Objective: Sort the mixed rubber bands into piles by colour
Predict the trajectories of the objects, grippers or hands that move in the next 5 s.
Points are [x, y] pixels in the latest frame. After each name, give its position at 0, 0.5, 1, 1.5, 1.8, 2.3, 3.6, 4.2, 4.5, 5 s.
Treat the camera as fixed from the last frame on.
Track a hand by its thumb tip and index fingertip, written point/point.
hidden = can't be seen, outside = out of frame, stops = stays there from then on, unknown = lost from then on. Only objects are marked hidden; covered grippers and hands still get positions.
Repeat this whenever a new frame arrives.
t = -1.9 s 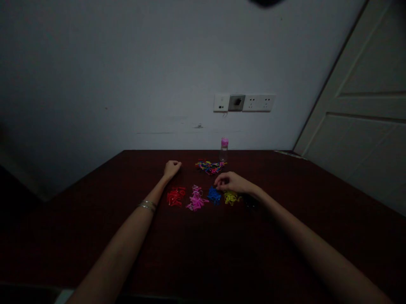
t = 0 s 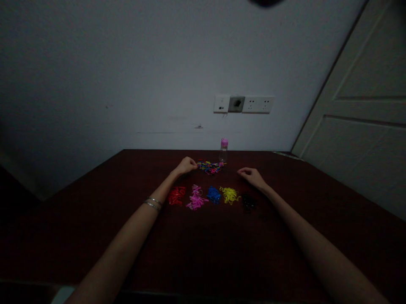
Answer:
black rubber band: [197, 166] [206, 165] [219, 172] [218, 171] [218, 172] [245, 189] hidden hidden hidden hidden
left hand: [197, 167]/[197, 168] [206, 165]/[206, 166] [217, 172]/[219, 173] [216, 171]/[218, 172] [217, 172]/[219, 173] [242, 189]/[244, 190] [181, 162]/[183, 160] stops
right hand: [240, 173]/[238, 174] [239, 172]/[237, 171] [224, 175]/[222, 174] [233, 184]/[229, 183] [235, 183]/[231, 185] [251, 170]/[249, 171] [241, 176]/[239, 176] [224, 171]/[220, 163] [228, 171]/[223, 165] [252, 188]/[243, 186]

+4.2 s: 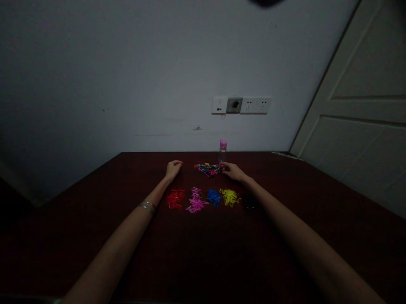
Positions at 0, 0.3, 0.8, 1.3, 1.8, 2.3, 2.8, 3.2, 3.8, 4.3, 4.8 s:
pink rubber band: hidden hidden hidden hidden hidden [210, 168] [212, 171] [215, 174] [215, 173] [216, 172] [220, 172]
left hand: [180, 165]/[183, 163] [180, 165]/[183, 164] [181, 165]/[183, 164] [185, 166]/[187, 165] [212, 175]/[212, 173] [210, 168]/[210, 168] [211, 170]/[212, 172] [215, 176]/[216, 178] [216, 176]/[217, 178] [215, 173]/[216, 175] [211, 173]/[211, 170]
right hand: [223, 172]/[219, 165] [228, 173]/[222, 166] [252, 189]/[243, 187] [247, 180]/[244, 179] [247, 179]/[243, 178] [247, 179]/[243, 178] [226, 171]/[222, 169] [217, 173]/[213, 172] [217, 174]/[215, 174] [216, 172]/[216, 174] [220, 172]/[220, 173]

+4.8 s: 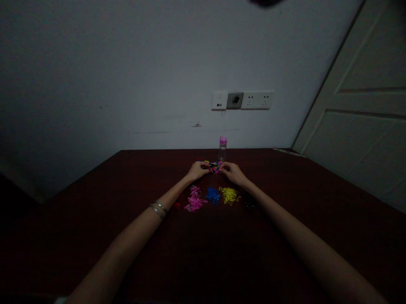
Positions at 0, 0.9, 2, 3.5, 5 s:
pink rubber band: [219, 170] [200, 185] hidden hidden hidden
left hand: [211, 171]/[210, 167] [201, 165]/[201, 164] [211, 172]/[212, 172] [185, 159]/[187, 165] [184, 160]/[186, 165]
right hand: [220, 170]/[219, 171] [202, 186]/[200, 186] [242, 166]/[241, 168] [236, 170]/[234, 171] [213, 175]/[210, 176]

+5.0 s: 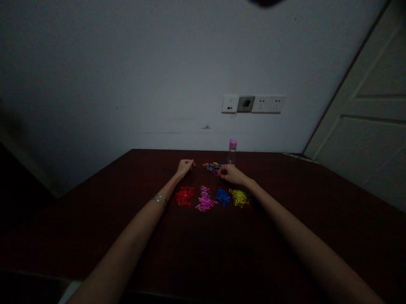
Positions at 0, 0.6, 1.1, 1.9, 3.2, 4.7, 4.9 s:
red rubber band: [219, 174] [191, 184] hidden hidden hidden hidden hidden
black rubber band: hidden hidden hidden [220, 174] [259, 189] hidden hidden
left hand: [193, 160]/[195, 166] [193, 161]/[195, 166] [194, 162]/[195, 163] [219, 176]/[219, 177] [258, 189]/[261, 187] [188, 160]/[189, 165] [187, 160]/[189, 164]
right hand: [222, 176]/[218, 177] [200, 184]/[191, 184] [246, 172]/[243, 172] [247, 173]/[244, 173] [248, 174]/[244, 173] [225, 175]/[225, 173] [227, 174]/[226, 173]

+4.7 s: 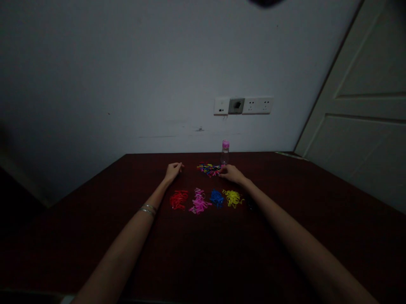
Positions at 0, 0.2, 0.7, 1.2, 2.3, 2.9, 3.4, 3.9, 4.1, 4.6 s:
red rubber band: [219, 173] [221, 172] [223, 171] [178, 191] hidden hidden hidden hidden hidden hidden
left hand: [182, 163]/[184, 167] [182, 163]/[184, 167] [182, 163]/[184, 167] [182, 163]/[184, 167] [182, 163]/[184, 167] [184, 165]/[186, 168] [200, 170]/[198, 169] [203, 171]/[201, 170] [203, 171]/[200, 171] [200, 170]/[198, 170]
right hand: [219, 176]/[220, 174] [222, 175]/[221, 174] [226, 172]/[221, 168] [186, 195]/[177, 192] [188, 199]/[179, 188] [229, 164]/[227, 161] [243, 169]/[241, 168] stops

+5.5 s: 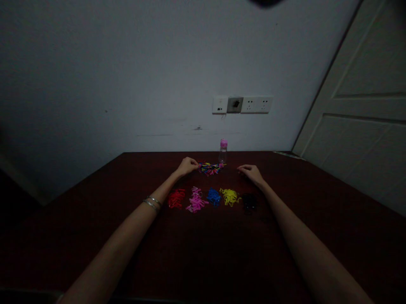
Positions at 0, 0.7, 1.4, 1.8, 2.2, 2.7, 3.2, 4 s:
pink rubber band: [199, 166] [198, 180] hidden hidden hidden hidden hidden hidden
pink rubber band: hidden hidden hidden [218, 172] [219, 172] [215, 170] [200, 191] hidden
left hand: [200, 167]/[198, 168] [196, 179]/[195, 179] [187, 165]/[187, 170] [186, 165]/[187, 170] [186, 166]/[186, 171] [186, 167]/[187, 171] [186, 167]/[187, 171] [204, 171]/[204, 172]
right hand: [240, 169]/[238, 170] [239, 170]/[237, 170] [223, 175]/[221, 173] [218, 173]/[219, 174] [220, 173]/[220, 173] [216, 171]/[215, 173] [204, 194]/[199, 195] [243, 166]/[241, 166]

